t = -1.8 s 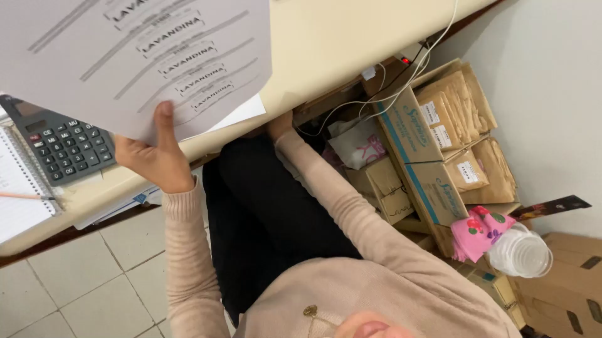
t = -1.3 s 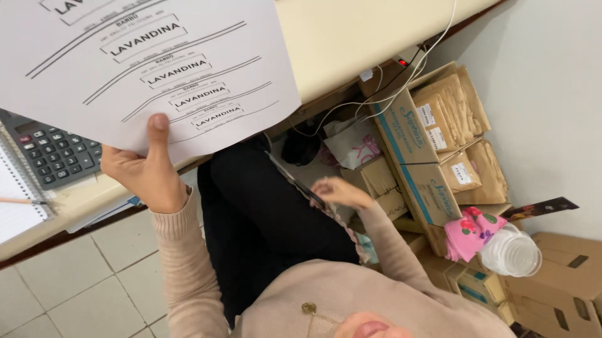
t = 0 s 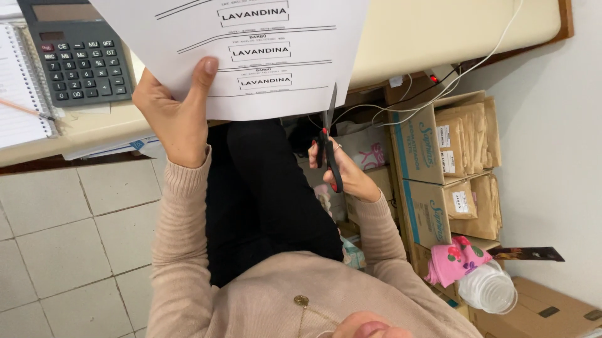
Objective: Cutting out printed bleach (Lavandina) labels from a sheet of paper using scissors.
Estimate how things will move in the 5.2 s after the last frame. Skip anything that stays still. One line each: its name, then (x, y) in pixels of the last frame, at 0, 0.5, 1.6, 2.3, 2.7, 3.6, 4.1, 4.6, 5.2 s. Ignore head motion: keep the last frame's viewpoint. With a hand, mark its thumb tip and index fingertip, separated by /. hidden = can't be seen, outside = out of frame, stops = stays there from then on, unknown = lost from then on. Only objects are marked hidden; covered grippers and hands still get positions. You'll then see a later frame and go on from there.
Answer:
printed Lavandina label sheet: (246, 39) (251, 43) (273, 49) (287, 56) (292, 61) (302, 68) (308, 71) (304, 70) (312, 76)
black and red scissors: (326, 139) (325, 136) (334, 128) (343, 123) (345, 121) (357, 91) (368, 74) (364, 74) (355, 125)
left hand: (213, 58)/(195, 59) (213, 60)/(197, 61) (234, 74)/(224, 73) (247, 85)/(237, 80) (251, 90)/(240, 83) (258, 101)/(249, 94) (266, 110)/(255, 102) (264, 113)/(254, 103) (269, 123)/(259, 113)
right hand: (328, 180)/(312, 150) (319, 174)/(314, 154) (318, 156)/(319, 149) (325, 150)/(322, 133) (323, 147)/(323, 138) (324, 145)/(330, 122) (327, 137)/(338, 108) (332, 136)/(332, 117) (337, 129)/(338, 112)

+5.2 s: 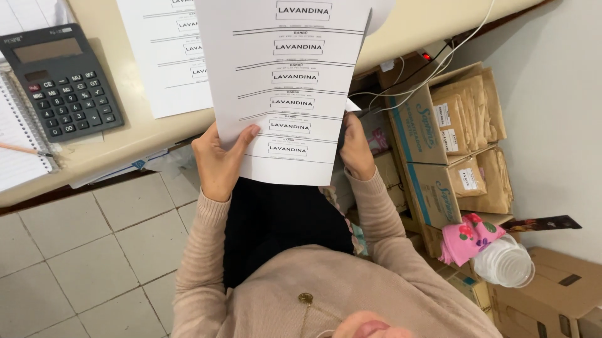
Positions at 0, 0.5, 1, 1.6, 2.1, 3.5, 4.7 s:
printed Lavandina label sheet: (292, 75) (291, 81) (266, 91) (295, 151) (252, 88) (188, 122) (191, 127)
black and red scissors: (345, 117) (345, 115) (408, 98) (398, 95) (432, 64) (304, 194) (300, 193)
left hand: (254, 127)/(244, 119) (255, 133)/(245, 124) (220, 142)/(205, 128) (243, 170)/(238, 155) (247, 199)/(228, 129) (238, 137)/(226, 129) (242, 144)/(229, 133)
right hand: (327, 124)/(327, 106) (329, 118)/(326, 99) (378, 117)/(380, 108) (359, 125)/(373, 100) (368, 93)/(381, 72) (305, 226)/(297, 207) (303, 225)/(296, 207)

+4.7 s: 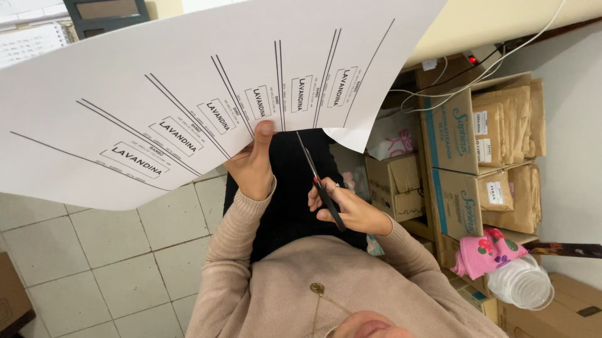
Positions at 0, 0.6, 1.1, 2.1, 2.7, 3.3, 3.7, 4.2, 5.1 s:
printed Lavandina label sheet: (216, 101) (213, 89) (212, 87) (203, 86) (200, 85) (183, 70) (197, 65) (193, 64) (186, 73)
black and red scissors: (318, 183) (339, 156) (339, 149) (339, 146) (338, 146) (437, 82) (408, 29) (410, 23) (413, 41)
left hand: (266, 125)/(254, 113) (264, 120)/(253, 110) (267, 118)/(255, 109) (257, 112)/(249, 106) (255, 113)/(248, 104) (248, 90)/(223, 75) (258, 88)/(233, 75) (260, 89)/(234, 77) (264, 93)/(245, 84)
right hand: (317, 216)/(311, 196) (330, 189)/(320, 172) (328, 183)/(321, 166) (330, 180)/(322, 162) (329, 180)/(321, 163) (366, 104)/(387, 68) (342, 74)/(366, 65) (344, 71)/(368, 66) (342, 82)/(362, 78)

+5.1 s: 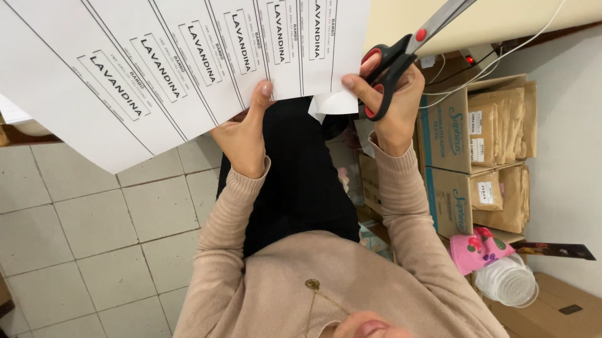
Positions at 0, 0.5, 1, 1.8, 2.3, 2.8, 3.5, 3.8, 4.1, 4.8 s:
printed Lavandina label sheet: (188, 61) (188, 61) (188, 62) (181, 66) (173, 66) (179, 66) (187, 65) stops
black and red scissors: (417, 39) (420, 37) (421, 40) (408, 53) (329, 147) (332, 126) stops
left hand: (266, 85)/(247, 76) (267, 87)/(250, 81) (265, 88)/(247, 79) (260, 87)/(241, 79) (253, 82)/(238, 78) (262, 89)/(240, 79) (268, 91)/(248, 82) stops
right hand: (344, 77)/(365, 74) (346, 77)/(363, 75) (345, 78)/(364, 75) (352, 88)/(375, 72) (333, 187)/(318, 175) (332, 163)/(318, 153) stops

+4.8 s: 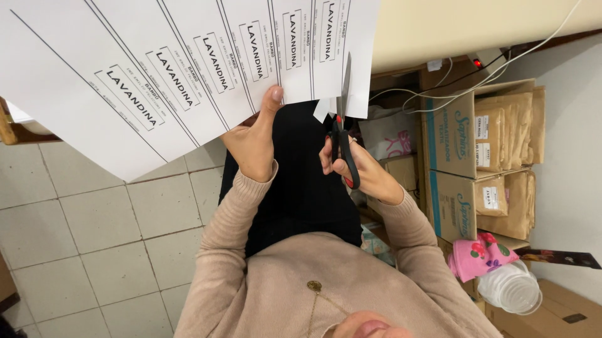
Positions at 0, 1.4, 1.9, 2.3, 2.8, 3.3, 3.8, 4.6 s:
printed Lavandina label sheet: (198, 66) (198, 67) (197, 68) (208, 66) (220, 63) (233, 63) (246, 62) (254, 60)
black and red scissors: (340, 124) (340, 125) (340, 125) (343, 120) (348, 116) (357, 110) (369, 103) (375, 96)
left hand: (277, 92)/(262, 83) (278, 92)/(260, 83) (276, 91)/(259, 82) (283, 94)/(266, 83) (290, 97)/(276, 84) (296, 101)/(281, 88) (303, 109)/(290, 96) (306, 114)/(294, 101)
right hand: (336, 163)/(326, 152) (332, 160)/(327, 154) (330, 160)/(330, 159) (331, 158)/(330, 153) (333, 152)/(332, 151) (339, 148)/(335, 145) (343, 141)/(340, 140) (348, 131)/(340, 132)

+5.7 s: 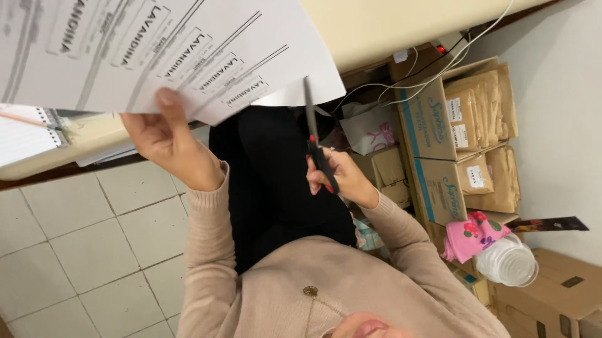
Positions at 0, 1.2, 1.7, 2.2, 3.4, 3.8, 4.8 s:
printed Lavandina label sheet: (165, 47) (265, 57) (275, 54) (291, 65) (200, 59) (209, 63) (216, 66)
black and red scissors: (313, 141) (439, 82) (455, 92) (464, 101) (296, 165) (309, 141) (309, 144)
left hand: (161, 95)/(141, 80) (228, 110)/(220, 97) (235, 116)/(223, 98) (233, 117)/(227, 99) (188, 86)/(174, 81) (199, 88)/(187, 84) (201, 87)/(189, 84)
right hand: (310, 175)/(313, 171) (348, 89)/(375, 76) (362, 101)/(385, 86) (367, 102)/(389, 89) (299, 201)/(291, 193) (306, 172)/(303, 168) (303, 175)/(307, 173)

